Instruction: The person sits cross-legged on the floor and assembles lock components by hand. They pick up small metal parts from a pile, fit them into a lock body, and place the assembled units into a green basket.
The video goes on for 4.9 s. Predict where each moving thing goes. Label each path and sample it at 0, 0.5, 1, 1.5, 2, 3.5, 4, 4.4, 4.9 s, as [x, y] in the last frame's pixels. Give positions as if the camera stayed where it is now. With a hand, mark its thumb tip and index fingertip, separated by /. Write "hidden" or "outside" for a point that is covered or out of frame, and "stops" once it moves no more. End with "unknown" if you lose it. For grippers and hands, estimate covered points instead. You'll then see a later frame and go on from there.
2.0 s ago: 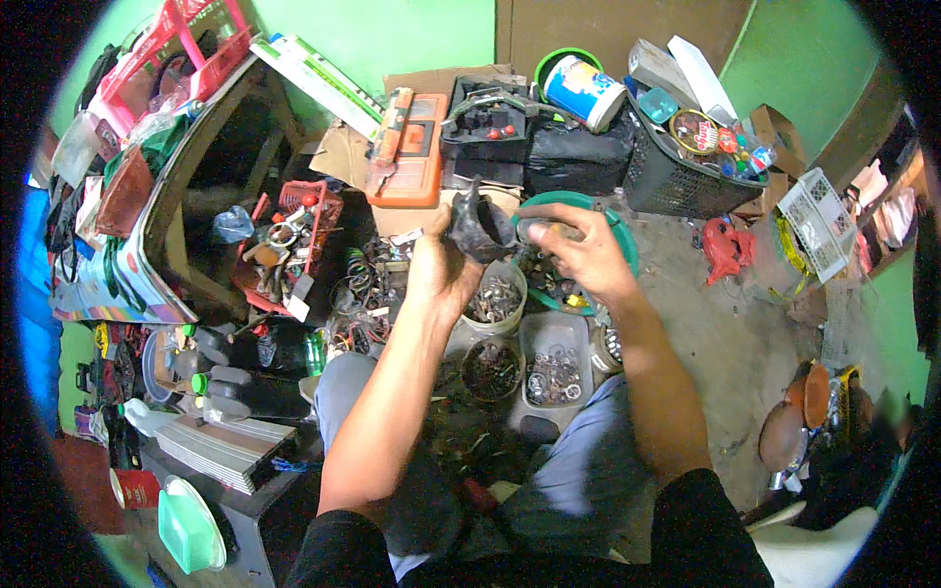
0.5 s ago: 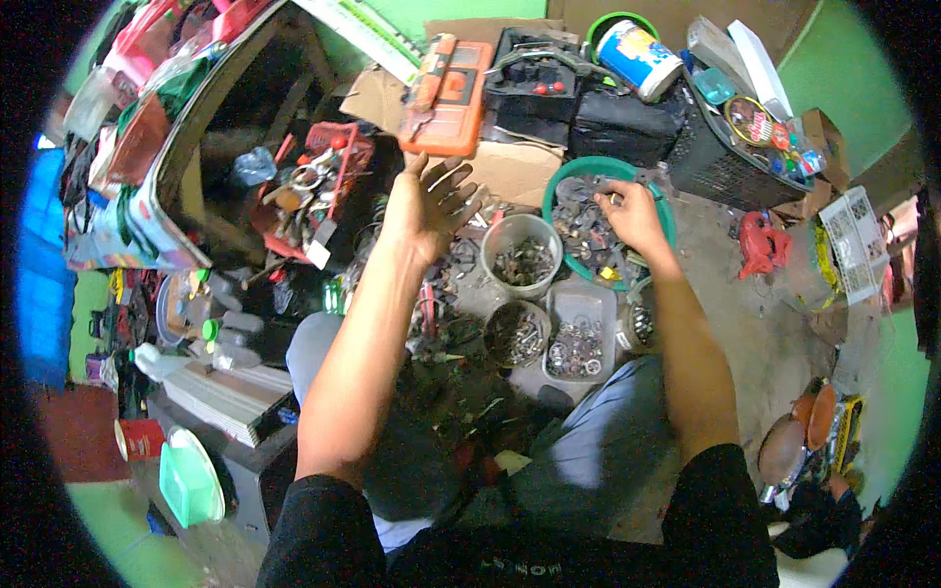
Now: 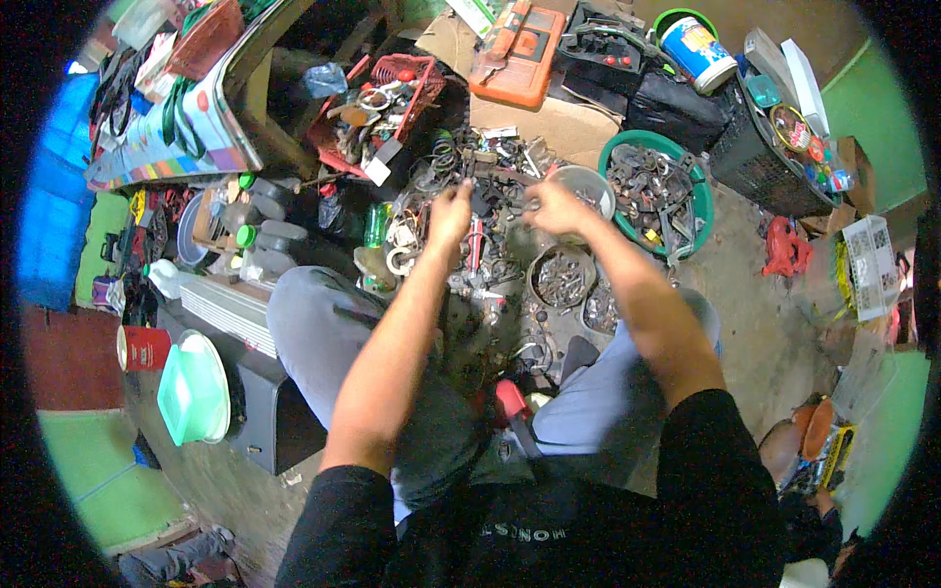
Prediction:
handful of small metal parts: hidden hidden hidden hidden hidden [515, 349] [496, 322] [499, 324] [491, 330]
left hand: [471, 183]/[470, 192] [498, 338]/[483, 347] [491, 332]/[514, 343] [475, 319]/[500, 323] [478, 338]/[468, 346] [505, 329]/[528, 350] [497, 320]/[507, 317] [494, 327]/[502, 329] [486, 336]/[481, 334]
right hand: [529, 220]/[530, 206] [531, 342]/[540, 339] [540, 337]/[547, 332] [541, 336]/[537, 333] [539, 316]/[541, 314] [525, 359]/[540, 355] [514, 318]/[510, 317] [551, 334]/[558, 330] [552, 364]/[551, 362]

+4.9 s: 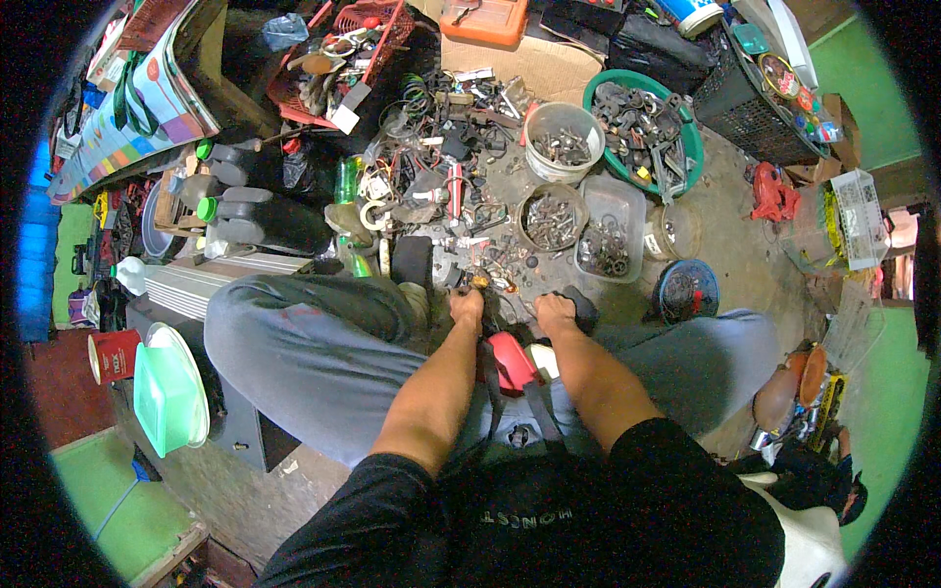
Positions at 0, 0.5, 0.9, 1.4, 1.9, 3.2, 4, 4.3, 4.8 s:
handful of small metal parts: [475, 282] [468, 285] [462, 292] [483, 290] [479, 283] [435, 88] [485, 56] [499, 28] [567, 50]
round rusty metal piece: hidden hidden hidden hidden hidden hidden hidden [593, 7] [699, 49]
left hand: [470, 289]/[464, 288] [467, 293]/[463, 290] [467, 294]/[461, 297] [474, 288]/[475, 294] [461, 291]/[463, 298] [405, 48]/[441, 54] [473, 41]/[487, 44] outside/[494, 3] [551, 22]/[562, 34]
right hand: [544, 312]/[542, 310] [529, 277]/[541, 274] [498, 279]/[501, 274] [492, 295]/[501, 270] [484, 290]/[491, 268] [514, 100]/[482, 49] [535, 58]/[544, 47] [617, 13]/[615, 15] [707, 53]/[708, 52]

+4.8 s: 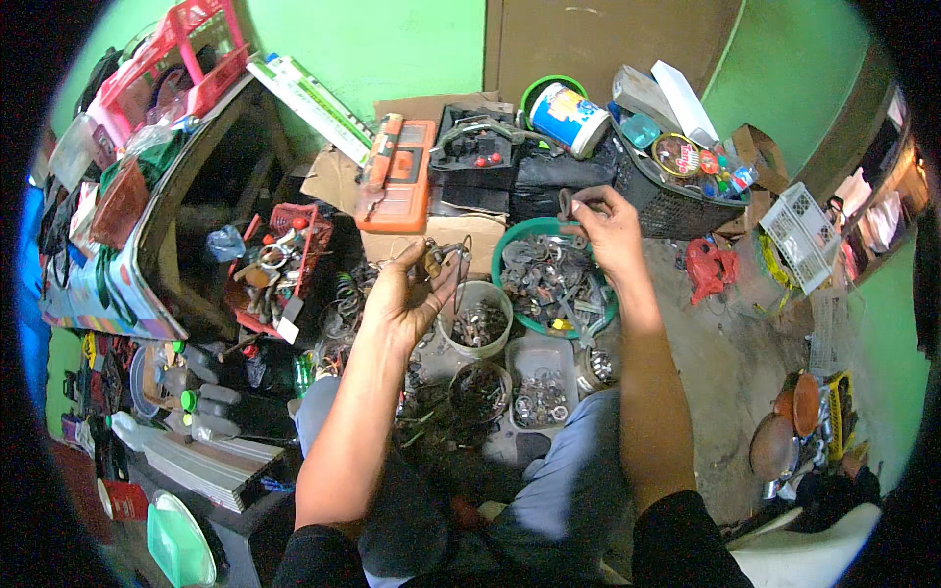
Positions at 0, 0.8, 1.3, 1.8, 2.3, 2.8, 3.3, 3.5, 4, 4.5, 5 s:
handful of small metal parts: [440, 263] [465, 255] [431, 271] [395, 284] [402, 282] [393, 319] [408, 319] [410, 321] [408, 314] [408, 313] [415, 323]
round rusty metal piece: [568, 204] [556, 260] hidden hidden hidden hidden hidden hidden hidden hidden hidden
left hand: [420, 241]/[433, 247] [458, 237]/[476, 233] [415, 252]/[435, 246] [373, 263]/[394, 259] [378, 263]/[396, 258] [370, 306]/[386, 301] [385, 306]/[406, 302] [389, 305]/[409, 299] [377, 296]/[397, 289] [390, 296]/[408, 290] [406, 308]/[422, 302]
right hand: [575, 206]/[578, 202] [554, 258]/[557, 255] [497, 230]/[495, 214] [441, 296]/[437, 274] [453, 275]/[452, 274] [475, 359]/[472, 347] [443, 353]/[443, 324] [445, 341]/[440, 322] [454, 338]/[454, 325] [473, 368]/[473, 353] [450, 330]/[457, 318]

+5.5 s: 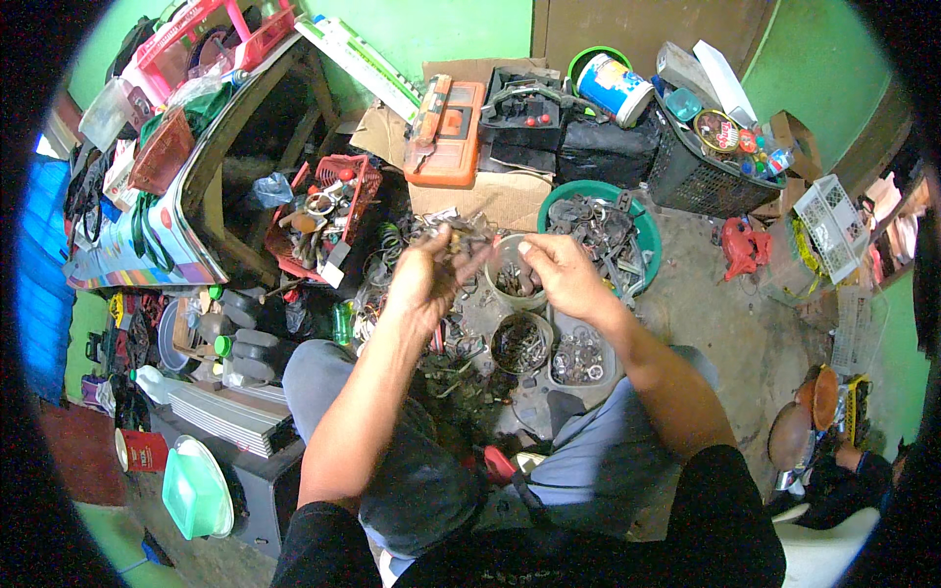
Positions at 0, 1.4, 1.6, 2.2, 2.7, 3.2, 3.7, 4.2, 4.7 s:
handful of small metal parts: [465, 240] [487, 246] [485, 243] [434, 234] [465, 239] [466, 241] [449, 230] [426, 229] [500, 233]
small metal pin: hidden hidden hidden hidden hidden [502, 265] [538, 241] [629, 184] [609, 202]
left hand: [446, 225]/[461, 224] [478, 239]/[472, 233] [483, 241]/[473, 228] [418, 215]/[423, 209] [470, 240]/[465, 214] [477, 242]/[473, 221] [446, 225]/[443, 212] [420, 215]/[420, 207] [487, 210]/[500, 214]
right hand: [516, 257]/[516, 257] [500, 261]/[499, 260] [503, 255]/[499, 262] [515, 283]/[513, 270] [524, 260]/[522, 235] [527, 260]/[533, 250] [547, 241]/[552, 233] [639, 185]/[642, 178] [608, 204]/[615, 204]

